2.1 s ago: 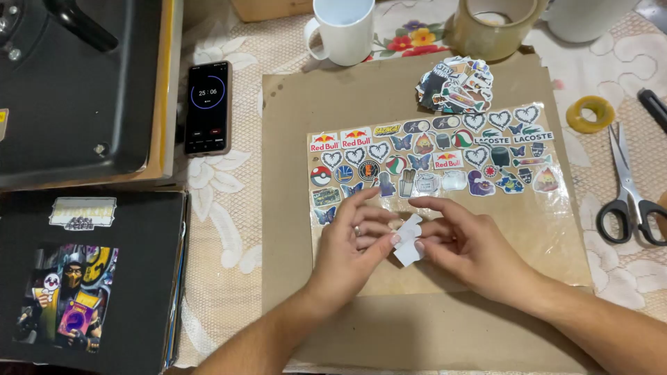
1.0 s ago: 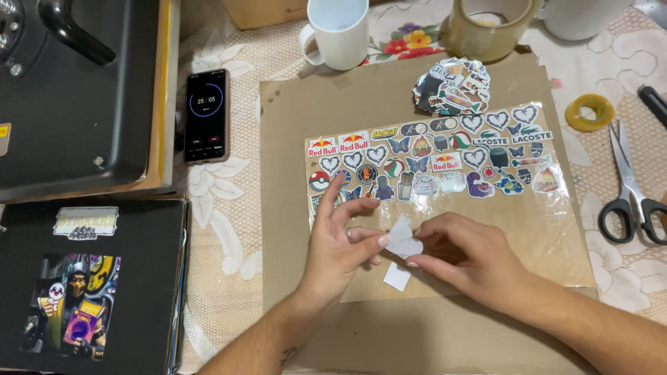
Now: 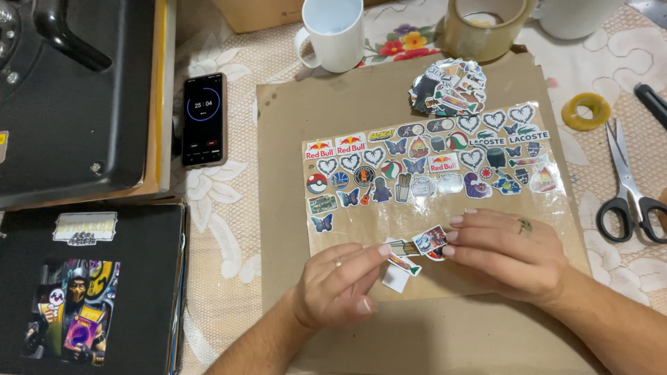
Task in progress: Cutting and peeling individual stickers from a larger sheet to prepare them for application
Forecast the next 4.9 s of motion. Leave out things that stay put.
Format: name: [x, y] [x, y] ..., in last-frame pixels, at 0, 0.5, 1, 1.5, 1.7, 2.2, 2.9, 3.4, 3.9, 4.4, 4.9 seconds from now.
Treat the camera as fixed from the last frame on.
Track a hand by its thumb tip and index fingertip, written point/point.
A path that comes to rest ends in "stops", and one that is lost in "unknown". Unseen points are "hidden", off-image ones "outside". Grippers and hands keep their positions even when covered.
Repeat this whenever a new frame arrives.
red and black badge sticker: [431, 243] [413, 232] stops
brown and grey cup sticker: [396, 248] [421, 275] [432, 256] [441, 240] [439, 245] [409, 252] [433, 235] [428, 238] [431, 242] [428, 237] [418, 254]
long sticker with green tip: [402, 264] [418, 296] [442, 323] [394, 265] [401, 256] hidden hidden hidden hidden hidden hidden
small brown and white sticker: [411, 248] [432, 275] [455, 304] [440, 282] [435, 274] [421, 254] [414, 255] [408, 269] [424, 296] [410, 285] [406, 292]
left hand: [369, 298]/[372, 294] outside/[401, 307] outside/[428, 317] [397, 338]/[377, 254] [410, 280]/[420, 284] [393, 261]/[348, 234] [414, 350]/[405, 267] [392, 267]/[418, 242] [422, 283]/[425, 272] [411, 280]/[424, 243] [376, 235]/[348, 183]
right hand: [457, 262]/[447, 251] [436, 259]/[423, 232] [452, 303]/[438, 299] [452, 239]/[440, 259] [455, 236]/[441, 260] [425, 274]/[430, 253] [446, 239]/[437, 232] [435, 231]/[422, 229] [433, 230]/[412, 226] [433, 245]/[418, 215] [428, 259]/[407, 220]

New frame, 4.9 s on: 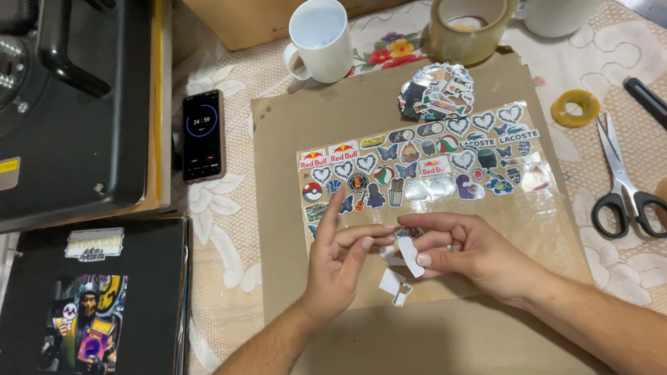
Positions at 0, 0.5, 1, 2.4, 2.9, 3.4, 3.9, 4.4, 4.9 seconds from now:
red and black badge sticker: [409, 232] [409, 232] [409, 232] [409, 232] [396, 244] [404, 238] [410, 234] [415, 232] [406, 230]
brown and grey cup sticker: [411, 256] [382, 263] [353, 218] [337, 229] stops
left hand: [367, 240]/[339, 190] [371, 255]/[337, 178] [314, 246]/[272, 190] [342, 265]/[326, 225] [323, 328]/[348, 238] [335, 335]/[372, 252] [395, 253]/[395, 245] [383, 248]/[406, 227] [388, 251]/[394, 204]
right hand: [421, 261]/[401, 223] [412, 246]/[399, 227] [355, 211]/[356, 201] [376, 184]/[386, 155] [396, 287]/[379, 263] [390, 269]/[377, 257] [429, 240]/[418, 218] [438, 240]/[432, 209] [411, 244]/[411, 193]

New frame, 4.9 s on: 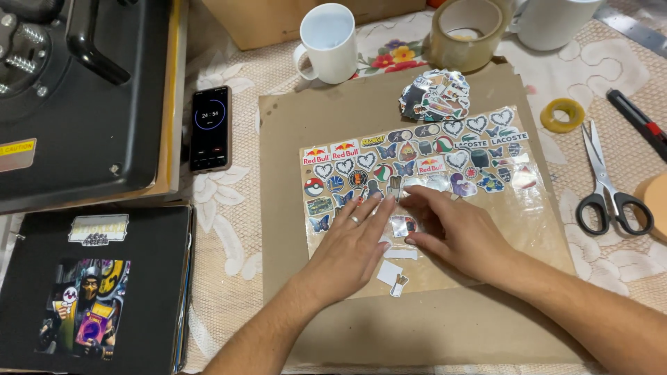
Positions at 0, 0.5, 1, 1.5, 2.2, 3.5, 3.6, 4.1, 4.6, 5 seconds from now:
red and black badge sticker: [402, 225] [409, 227] [398, 235] [400, 234] [402, 251] [403, 255] [403, 255] [399, 245] [402, 241] [361, 219]
left hand: [385, 243]/[392, 197] [397, 230]/[414, 204] [395, 242]/[408, 234] [391, 241]/[380, 219] [385, 256]/[394, 247] [381, 266]/[392, 257] [381, 265]/[392, 256] [396, 245]/[395, 246] [398, 256]/[392, 250] [349, 252]/[339, 222]
right hand: [407, 238]/[408, 189] [410, 240]/[407, 188] [420, 235]/[415, 217] [416, 239]/[424, 196] [409, 263]/[402, 225] [423, 257]/[410, 250] [421, 258]/[409, 251] [409, 247]/[405, 243] [410, 237]/[408, 239] [368, 212]/[367, 185]

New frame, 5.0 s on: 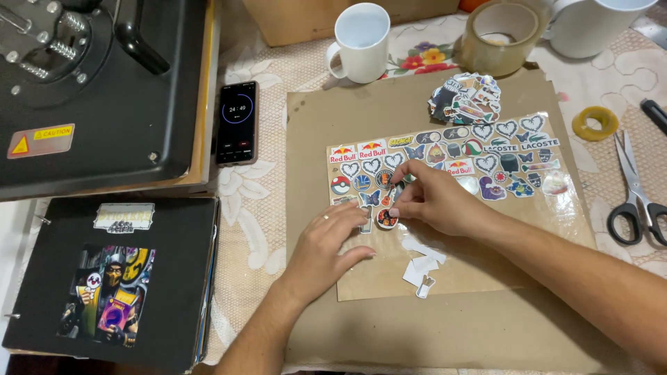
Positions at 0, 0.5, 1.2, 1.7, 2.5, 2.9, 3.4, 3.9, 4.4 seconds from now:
strip of clear tape: hidden hidden hidden hidden [363, 65] [365, 66] [354, 47] [421, 181] [476, 249]
left hand: [377, 251]/[368, 220] [377, 251]/[375, 222] [380, 249]/[379, 222] [380, 246]/[384, 214] [396, 221]/[387, 219] [353, 101]/[322, 45] [360, 71]/[322, 18] [382, 154]/[375, 136] [439, 231]/[455, 242]
right hand: [395, 213]/[394, 185] [386, 211]/[388, 180] [388, 208]/[389, 183] [436, 232]/[442, 226] [367, 66]/[377, 75] [376, 69]/[386, 73] [364, 43]/[373, 46] [432, 196]/[440, 191] [481, 246]/[504, 250]

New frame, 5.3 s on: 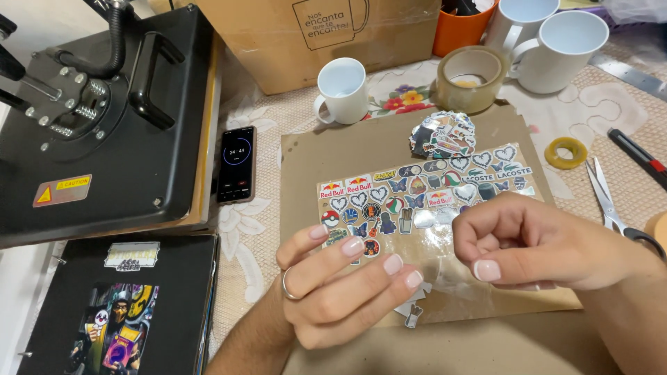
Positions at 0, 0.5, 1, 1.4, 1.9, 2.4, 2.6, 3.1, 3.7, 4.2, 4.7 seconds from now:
strip of clear tape: [456, 276] [438, 263] [409, 273] [421, 265] [437, 256] [434, 247] [432, 248] [428, 249] [434, 238] [430, 229] [425, 213]
left hand: [391, 281]/[417, 277] [400, 278]/[419, 282] [399, 289]/[404, 294] [403, 286]/[406, 290] [400, 273]/[410, 278] [407, 248]/[375, 169] [408, 254]/[394, 185] [407, 256]/[419, 232] [398, 253]/[413, 231] [405, 232]/[404, 224] [396, 221]/[399, 207]
right hand: [474, 274]/[488, 275] [456, 232]/[461, 252] [447, 240]/[420, 239] [456, 250]/[453, 253] [467, 247]/[471, 253] [455, 267]/[464, 236] [457, 267]/[462, 236] [474, 254]/[457, 247] [492, 243]/[462, 232] [454, 233]/[459, 224] [572, 212]/[590, 181]

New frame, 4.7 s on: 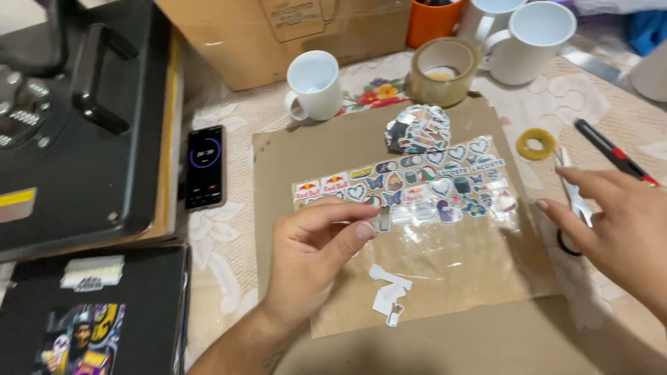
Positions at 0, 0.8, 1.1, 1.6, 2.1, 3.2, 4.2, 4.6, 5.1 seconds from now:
black-handled scissors: [576, 200] [567, 244] [435, 303] [423, 280] [428, 271] [419, 228] [513, 215] [574, 210] [553, 213]
strip of clear tape: [401, 217] [418, 240] [415, 247] [411, 238] [419, 242] [393, 221] [407, 254] [343, 247] [280, 240]
left hand: [371, 226]/[374, 211] [390, 246]/[381, 229] [396, 254]/[387, 242] [390, 243]/[377, 239] [399, 248]/[390, 241] [395, 279]/[342, 244] [390, 272]/[385, 260] [364, 294]/[365, 272] [311, 278]/[273, 255]
right hand: [544, 204]/[560, 173] [543, 284]/[557, 246] [411, 352]/[423, 311] [396, 324]/[410, 280] [401, 315]/[411, 260] [400, 251]/[427, 229] [521, 250]/[527, 199] [584, 251]/[587, 214] [389, 339]/[405, 310]

